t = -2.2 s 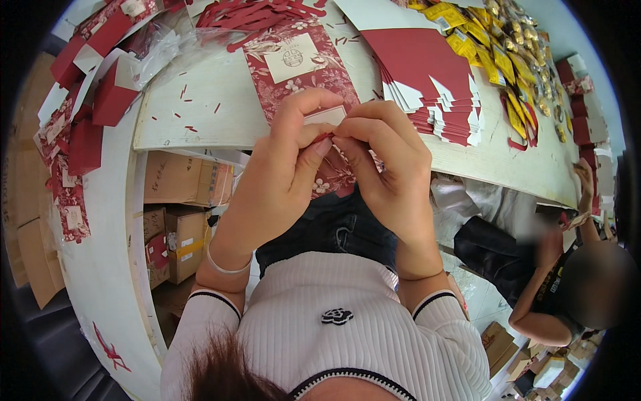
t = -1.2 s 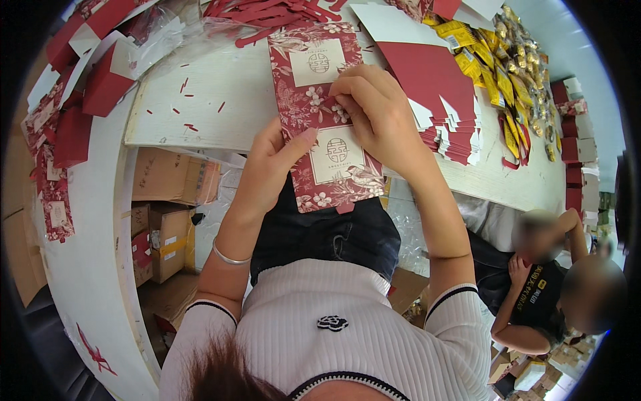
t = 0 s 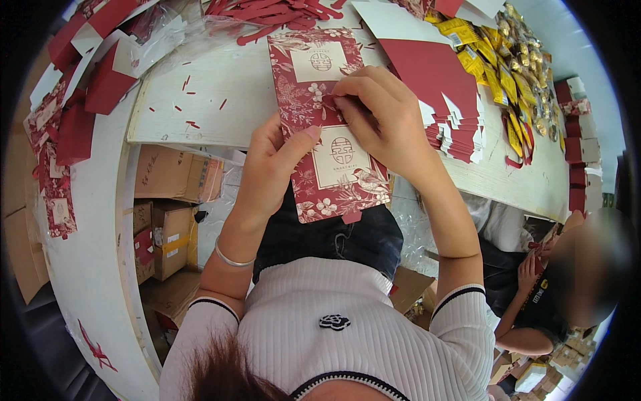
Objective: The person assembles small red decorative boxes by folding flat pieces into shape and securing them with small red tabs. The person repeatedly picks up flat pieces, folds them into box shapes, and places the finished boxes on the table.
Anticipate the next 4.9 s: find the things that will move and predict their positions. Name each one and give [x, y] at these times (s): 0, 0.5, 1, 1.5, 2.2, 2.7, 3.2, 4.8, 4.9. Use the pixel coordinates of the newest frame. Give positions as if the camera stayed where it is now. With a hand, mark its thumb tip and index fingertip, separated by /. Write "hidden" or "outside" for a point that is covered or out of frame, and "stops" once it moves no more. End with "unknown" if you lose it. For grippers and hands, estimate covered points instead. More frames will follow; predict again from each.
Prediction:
red floral gift box: [329, 124] [325, 124] [335, 113] [330, 116] [353, 138] [366, 221] [409, 99] [550, 38] [550, 38]
red ribbon handle: [330, 102] [332, 103] [333, 102] [343, 92] [337, 92] [325, 91] [328, 65] hidden hidden
red floral gift box: [418, 62] [418, 62] [418, 62] [418, 62] [418, 62] [418, 62] [418, 62] [338, 65] [335, 68]
left hand: [314, 129]/[322, 113] [312, 128]/[322, 115] [280, 113]/[312, 103] [306, 109]/[320, 104] [306, 115]/[320, 112] [296, 142]/[269, 95] [225, 48]/[252, 33] [294, 83]/[268, 46] [293, 85]/[265, 45]
right hand: [341, 100]/[345, 93] [340, 107]/[344, 96] [347, 98]/[340, 90] [357, 94]/[361, 79] [333, 95]/[320, 83] [323, 79]/[305, 63] [365, 153]/[369, 77] [393, 128]/[398, 90] [380, 143]/[381, 111]

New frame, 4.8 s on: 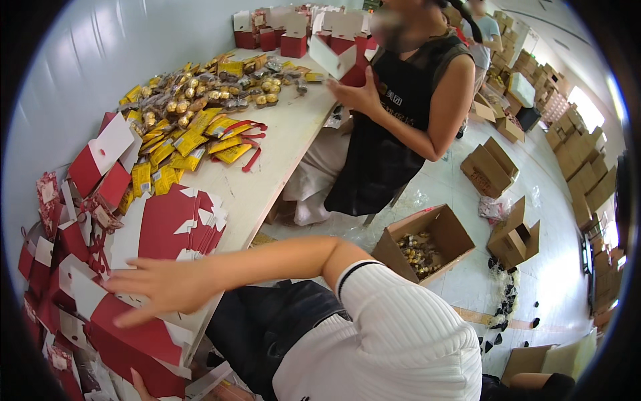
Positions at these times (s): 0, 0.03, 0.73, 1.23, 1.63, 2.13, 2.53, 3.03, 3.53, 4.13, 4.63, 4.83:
red floral gift box: [130, 331] [131, 333] [145, 346] [149, 340] [150, 337] [149, 346] [149, 349] [147, 345] [146, 341] [142, 352] [199, 357] [199, 357]
left hand: [138, 354]/[120, 347] [139, 355]/[120, 349] [157, 374]/[112, 363] [149, 355]/[124, 348] [147, 359]/[118, 345] [144, 362]/[135, 360] [152, 361]/[141, 358] [155, 356]/[134, 351] [172, 354]/[157, 351] [145, 359]/[118, 359] [173, 376]/[141, 352] [173, 370]/[141, 355]
right hand: [165, 319]/[132, 330] [175, 327]/[143, 340] [163, 362]/[121, 310] [153, 325]/[124, 305] [154, 323]/[128, 306] [149, 327]/[131, 321] [154, 328]/[135, 326] [166, 331]/[138, 327] [166, 336]/[148, 330] [156, 340]/[139, 325] [186, 312]/[191, 331] [186, 326]/[190, 345]

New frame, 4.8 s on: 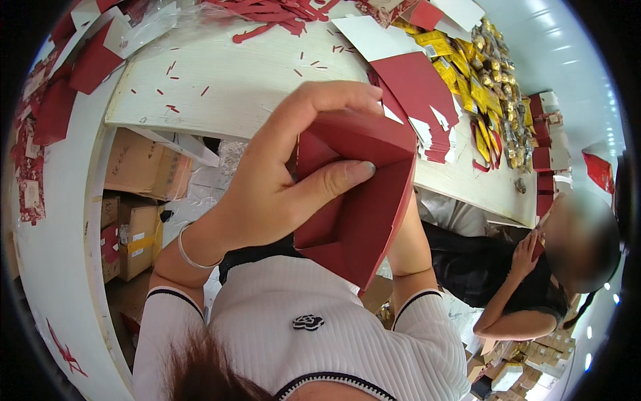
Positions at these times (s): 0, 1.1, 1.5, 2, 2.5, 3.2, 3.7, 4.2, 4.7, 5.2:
red floral gift box: [353, 190] [358, 218] [253, 133] [331, 134] [374, 122] [263, 35] [283, 36] [315, 36] stops
red ribbon handle: [481, 166] [481, 166] [481, 166] [481, 166] [481, 166] [481, 166] [480, 161] [467, 198] [386, 187] [334, 186]
left hand: [361, 173]/[371, 108] [369, 238]/[388, 131] [197, 141]/[191, 60] [275, 251]/[295, 258] [337, 131]/[330, 48] [225, 42]/[222, 12] [266, 47]/[233, 18] [345, 153]/[322, 89] [344, 164]/[353, 172] [323, 171]/[327, 167]
right hand: [367, 153]/[339, 160] [343, 175]/[304, 169] [351, 121]/[303, 102] [449, 101]/[375, 90] [381, 141]/[388, 89] [362, 140]/[403, 87] [461, 162]/[461, 162] [512, 181]/[498, 172] [444, 182]/[416, 183] [343, 196]/[341, 191]

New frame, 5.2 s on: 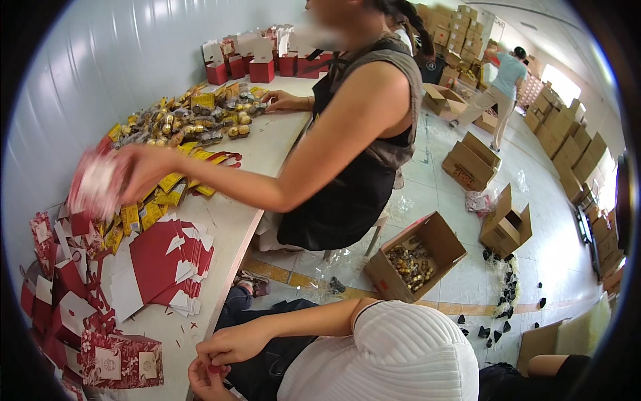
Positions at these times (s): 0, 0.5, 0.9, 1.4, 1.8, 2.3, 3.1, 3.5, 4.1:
red floral gift box: [122, 361] [122, 361] [122, 361] [122, 361] [122, 361] [122, 356] [159, 356] [162, 373] [180, 380]
red ribbon handle: [212, 367] [214, 364] [212, 365] [205, 375] [201, 370] [154, 357] [151, 361] [187, 360] hidden
left hand: [209, 362]/[209, 355] [214, 366]/[212, 358] [215, 369]/[208, 365] [214, 377]/[200, 373] [188, 394]/[170, 399] [147, 368]/[142, 370] [176, 377]/[160, 363] outside/[169, 382] [189, 372]/[183, 372]
right hand: [215, 367]/[216, 363] [215, 362]/[219, 359] [216, 367]/[218, 363] [222, 372]/[212, 368] [210, 365]/[203, 366] [150, 349]/[150, 350] [156, 348]/[161, 351] [170, 360]/[173, 358] [192, 370]/[168, 344]

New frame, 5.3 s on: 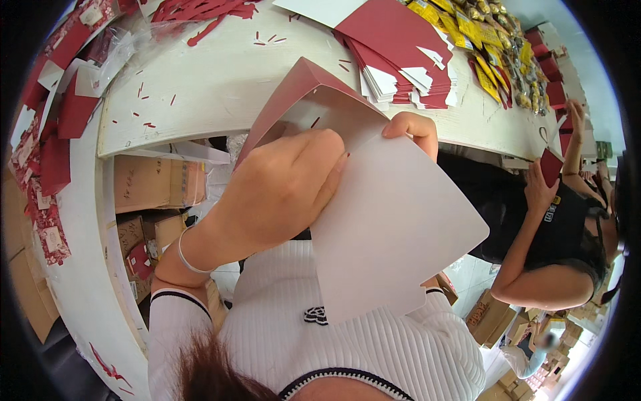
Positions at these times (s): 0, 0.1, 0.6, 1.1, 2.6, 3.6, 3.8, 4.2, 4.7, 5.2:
red floral gift box: [356, 180] [357, 182] [349, 183] [333, 188] [334, 191] [214, 62] [178, 73] [277, 83] outside outside
red ribbon handle: [347, 154] [347, 154] [339, 164] hidden [320, 161] [318, 65] [166, 13] outside hidden hidden
red floral gift box: [376, 28] [376, 28] [376, 28] [376, 28] [376, 28] [376, 28] [376, 28] [376, 28] [376, 28] [389, 29]
left hand: [334, 162]/[331, 157] [334, 161]/[330, 158] [331, 167]/[324, 160] [323, 183]/[318, 177] [309, 154]/[299, 156] [252, 156]/[232, 123] [195, 136]/[182, 108] [284, 40]/[274, 34] [300, 81]/[295, 47] [331, 91]/[330, 52]
right hand: [376, 156]/[388, 127] [379, 157]/[389, 133] [366, 165]/[383, 139] [349, 184]/[356, 167] [353, 180]/[364, 149] [338, 76]/[333, 5] [334, 133]/outside [350, 155]/[340, 34] outside [338, 11]/[356, 14]

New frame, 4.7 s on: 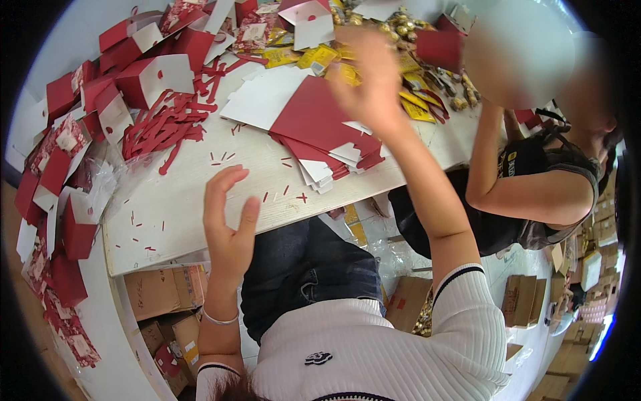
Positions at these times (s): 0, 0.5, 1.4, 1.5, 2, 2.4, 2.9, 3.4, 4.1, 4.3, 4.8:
red floral gift box: [298, 108] [313, 111] [238, 123] [239, 195] [234, 206] [214, 217] [252, 192] [223, 202] [236, 199] [231, 187] [218, 193]
left hand: [254, 197]/[242, 169] [281, 193]/[270, 161] [270, 196]/[199, 151] [239, 192]/[207, 153] [173, 201]/[194, 179] [189, 254]/[120, 185] [187, 236]/[175, 150] [194, 206]/[175, 173] [220, 224]/[215, 213] [218, 200]/[209, 193] [199, 203]/[191, 184]
right hand: [335, 55]/[346, 36] [269, 110]/[285, 104] [142, 144]/[187, 143] [176, 135]/[189, 112] [280, 223]/[249, 172] [250, 262]/[223, 140] [269, 170]/[276, 111] [266, 194]/[251, 135] [272, 192]/[266, 156] [254, 182]/[253, 147] [253, 186]/[240, 154]

